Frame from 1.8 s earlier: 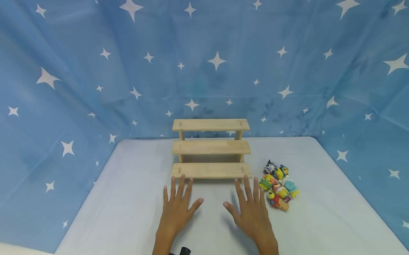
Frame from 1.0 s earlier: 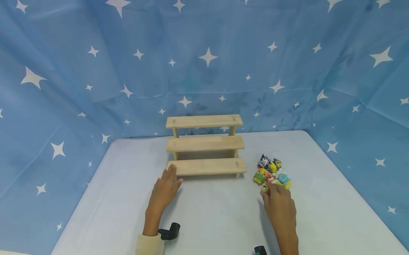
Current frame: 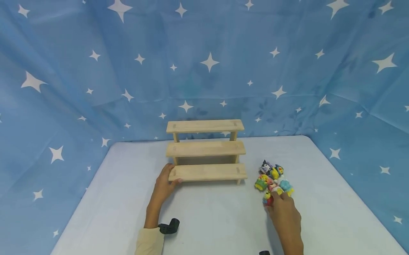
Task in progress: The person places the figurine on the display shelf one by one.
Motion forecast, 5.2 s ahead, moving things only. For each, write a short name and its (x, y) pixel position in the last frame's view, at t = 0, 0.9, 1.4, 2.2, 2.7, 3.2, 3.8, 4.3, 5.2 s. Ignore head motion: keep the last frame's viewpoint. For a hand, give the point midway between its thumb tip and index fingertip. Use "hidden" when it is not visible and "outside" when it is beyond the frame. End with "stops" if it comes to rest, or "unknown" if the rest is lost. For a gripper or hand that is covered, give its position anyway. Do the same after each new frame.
green alien figurine in red outfit: (268, 199) (262, 196) (253, 185) (248, 179) (244, 175) (237, 163) (221, 148) (209, 138) (189, 121)
right hand: (274, 204) (267, 197) (257, 186) (251, 180) (245, 175) (240, 164) (224, 147) (211, 139) (192, 122)

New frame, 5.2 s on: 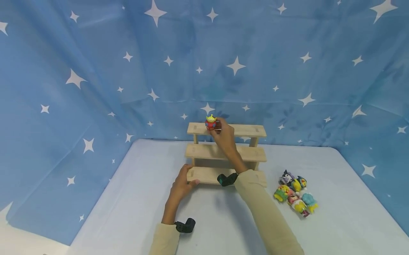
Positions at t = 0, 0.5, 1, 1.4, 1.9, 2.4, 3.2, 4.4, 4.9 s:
green alien figurine in red outfit: (211, 123) (209, 121) (205, 121) stops
right hand: (214, 124) (213, 122) (209, 121) (208, 124) (208, 127) (207, 125) (206, 126) (224, 140) (236, 156)

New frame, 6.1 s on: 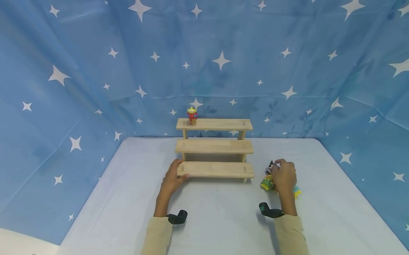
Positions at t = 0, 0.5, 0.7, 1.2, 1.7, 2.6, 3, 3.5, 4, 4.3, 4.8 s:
black and purple Kuromi figurine: (271, 167) (271, 167) (271, 168) (269, 167) (270, 166) (266, 162) (272, 154) (270, 147) (267, 146) (266, 144) (260, 135)
right hand: (280, 164) (278, 167) (276, 167) (273, 168) (273, 167) (269, 164) (273, 154) (274, 147) (271, 147) (268, 145) (263, 137)

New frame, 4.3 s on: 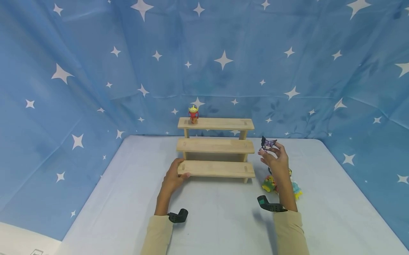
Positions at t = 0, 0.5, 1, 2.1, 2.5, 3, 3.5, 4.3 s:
black and purple Kuromi figurine: (268, 144) (262, 135) (252, 126) (238, 118) stops
right hand: (269, 145) (264, 137) (254, 128) (241, 118) stops

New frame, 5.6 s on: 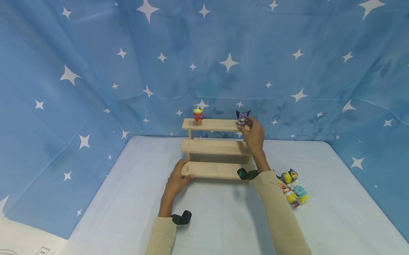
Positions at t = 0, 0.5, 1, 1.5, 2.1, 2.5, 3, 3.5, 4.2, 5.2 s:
Pikachu figurine with dark hood: (289, 176) (289, 176) (289, 176) (290, 175) (291, 173) (293, 174) (293, 175) (290, 174) (289, 166) (284, 161)
right hand: (246, 121) (255, 134) (267, 150) (285, 162) (294, 171) (296, 175) (295, 176) (291, 177) (289, 166) (284, 159)

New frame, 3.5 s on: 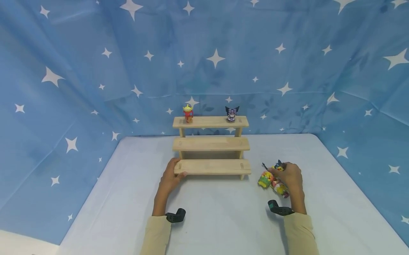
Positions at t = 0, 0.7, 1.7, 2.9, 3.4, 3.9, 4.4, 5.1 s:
Pikachu figurine with dark hood: (280, 166) (278, 159) (273, 154) (243, 144) (229, 142) (216, 143) (206, 143) (199, 141)
right hand: (280, 170) (278, 159) (273, 152) (243, 143) (229, 143) (217, 144) (208, 145) (202, 143)

